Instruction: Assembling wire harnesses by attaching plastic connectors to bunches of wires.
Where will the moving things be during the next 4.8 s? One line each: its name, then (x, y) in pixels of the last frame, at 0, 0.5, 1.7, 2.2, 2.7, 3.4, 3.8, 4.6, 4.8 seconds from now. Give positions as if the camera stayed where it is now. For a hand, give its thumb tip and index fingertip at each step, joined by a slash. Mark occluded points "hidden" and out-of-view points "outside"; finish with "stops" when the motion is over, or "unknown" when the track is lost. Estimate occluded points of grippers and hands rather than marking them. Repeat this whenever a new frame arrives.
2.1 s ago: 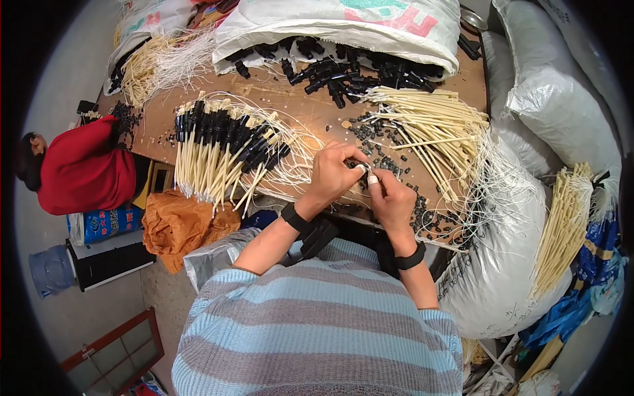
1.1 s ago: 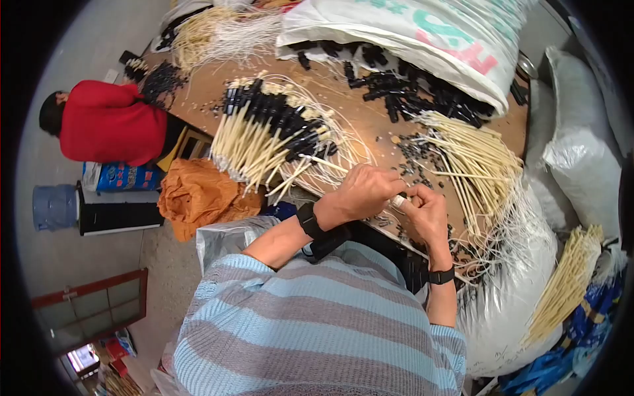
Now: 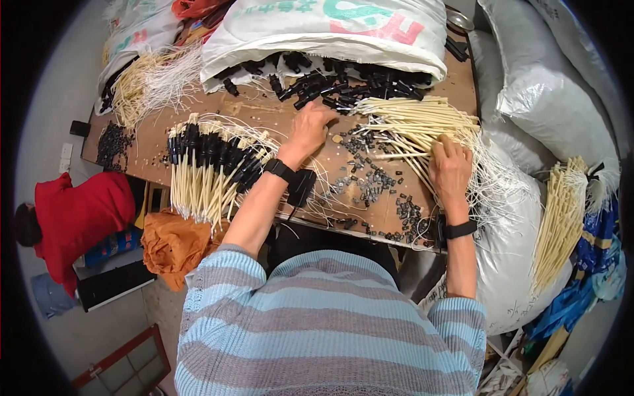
black plastic connector: (331, 104) (324, 137) (343, 179) (354, 166) (343, 178) (354, 195) (358, 194) (365, 194) (367, 193)
cream rod with white wire: (404, 155) (367, 163) (371, 191) (361, 159) (355, 174) hidden hidden (332, 183) (335, 182)
left hand: (322, 124)/(334, 119) (315, 140)/(326, 129) (330, 173)/(353, 167) (347, 174)/(351, 166) (329, 182)/(344, 166) (344, 188)/(351, 184) (350, 185)/(354, 187) (372, 190)/(388, 187) (357, 185)/(373, 175)
right hand: (437, 154)/(435, 146) (391, 190)/(389, 178) (385, 194)/(388, 171) (374, 201)/(378, 195) (368, 189)/(367, 184) (362, 194)/(360, 184) (361, 196)/(358, 188) (378, 186)/(373, 183) (374, 185)/(372, 180)

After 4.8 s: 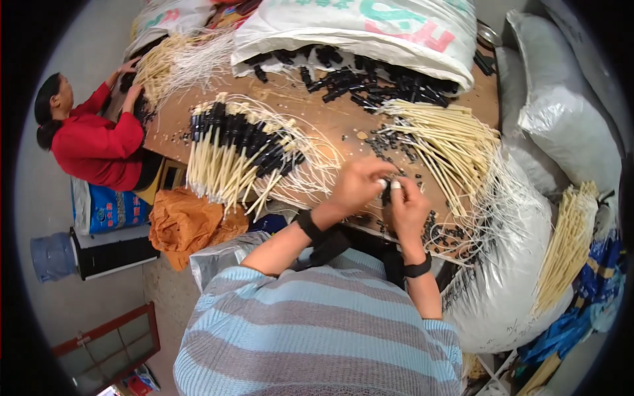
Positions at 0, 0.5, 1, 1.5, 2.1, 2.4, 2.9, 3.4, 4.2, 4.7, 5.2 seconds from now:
black plastic connector: (386, 193) (376, 191) (375, 189) (319, 155) hidden hidden hidden hidden hidden hidden hidden
cream rod with white wire: (357, 178) (365, 178) (311, 179) (300, 160) hidden hidden hidden hidden hidden hidden hidden
black plastic connector: hidden hidden hidden hidden hidden hidden (351, 133) (345, 147) (352, 155) (366, 173) (369, 193)
cream rod with white wire: hidden hidden hidden hidden hidden hidden (427, 160) (391, 178) (361, 149) (340, 173) (315, 181)
left hand: (378, 183)/(395, 176) (369, 181)/(378, 167) (369, 191)/(383, 177) (308, 159)/(314, 150) (312, 143)/(323, 122) (370, 113)/(383, 104) (349, 142)/(356, 128) (350, 152)/(366, 139) (357, 170)/(364, 161) (355, 178)/(369, 164) (358, 192)/(377, 181)
right hand: (394, 185)/(393, 181) (391, 191)/(392, 183) (392, 199)/(388, 184) (379, 173)/(379, 167) (384, 183)/(387, 176) (442, 189)/(446, 186) (442, 185)/(445, 182) (415, 204)/(415, 194) (388, 192)/(393, 184) (391, 189)/(390, 182) (376, 197)/(375, 187)

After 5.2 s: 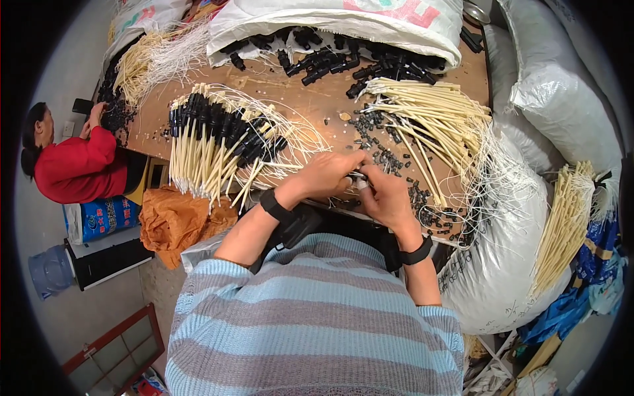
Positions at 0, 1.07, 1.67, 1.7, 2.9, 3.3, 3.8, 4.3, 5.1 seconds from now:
black plastic connector: (355, 176) (369, 177) (368, 174) (368, 174) (365, 171) (356, 169) hidden hidden hidden
cream rod with white wire: (297, 168) (348, 173) (315, 159) (315, 159) (306, 165) (294, 168) hidden hidden hidden
black plastic connector: hidden hidden hidden hidden hidden hidden hidden (353, 101) (335, 134)
cream rod with white wire: hidden (418, 163) (418, 163) (418, 163) (418, 163) (418, 163) (418, 163) (403, 148) (367, 156)
left hand: (344, 176)/(363, 164) (347, 123)/(360, 110) (368, 163)/(374, 149) (367, 164)/(373, 149) (356, 175)/(370, 159) (350, 174)/(360, 164) (250, 132)/(243, 114) (351, 101)/(357, 90) (325, 140)/(337, 130)
right hand: (362, 181)/(361, 170) (384, 178)/(383, 172) (375, 166)/(371, 163) (374, 166)/(370, 163) (388, 181)/(380, 164) (370, 177)/(368, 169) (360, 172)/(365, 150) (420, 172)/(424, 170) (398, 181)/(394, 166)

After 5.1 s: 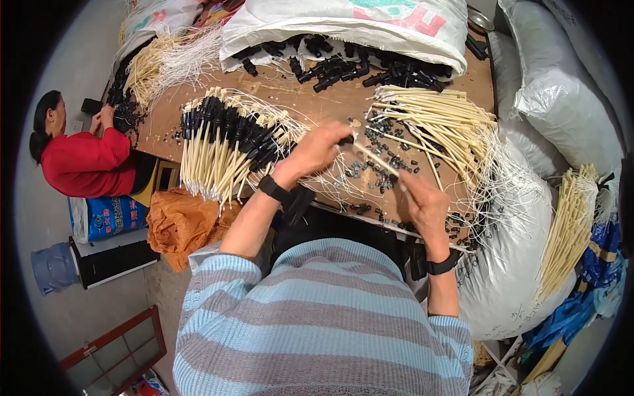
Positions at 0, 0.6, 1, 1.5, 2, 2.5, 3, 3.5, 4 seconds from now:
black plastic connector: (346, 140) (361, 161) (359, 149) (362, 164) (366, 173) (364, 175) (369, 180) (370, 165) (362, 171)
cream rod with white wire: (377, 160) (398, 175) (370, 138) (379, 159) (373, 174) (375, 175) (309, 181) (387, 160) (373, 170)
left hand: (336, 145)/(348, 136) (358, 158)/(379, 157) (359, 163)/(362, 156) (354, 174)/(364, 158) (351, 176)/(369, 164) (351, 177)/(368, 166) (354, 182)/(373, 169) (369, 179)/(379, 165) (350, 175)/(363, 164)
right hand: (407, 186)/(403, 171) (412, 186)/(416, 166) (389, 186)/(393, 182) (380, 182)/(378, 175) (381, 180)/(379, 174) (379, 185)/(382, 184) (382, 184)/(382, 179) (384, 186)/(385, 178) (388, 187)/(388, 181)

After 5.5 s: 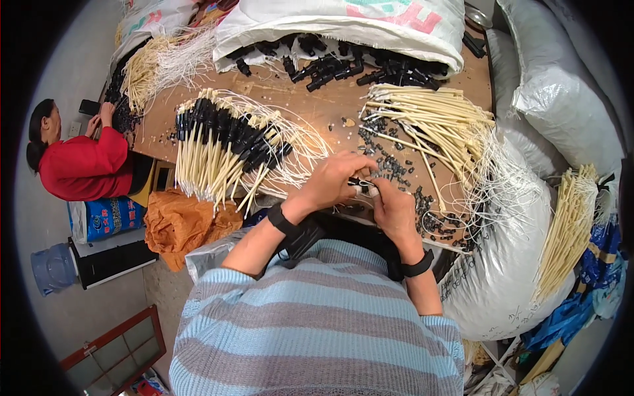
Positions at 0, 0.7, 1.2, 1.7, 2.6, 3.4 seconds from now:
black plastic connector: (358, 184) (378, 186) (372, 182) (374, 183) hidden hidden
cream rod with white wire: (295, 183) (357, 183) (317, 172) (387, 183) (355, 150) hidden
left hand: (359, 186)/(372, 171) (364, 159)/(379, 144) (367, 173)/(374, 163) (367, 188)/(383, 175) (356, 188)/(365, 170) (244, 139)/(237, 118)
right hand: (373, 192)/(370, 181) (389, 179)/(387, 180) (382, 180)/(382, 176) (398, 186)/(396, 173) (365, 185)/(370, 175) (335, 192)/(333, 178)

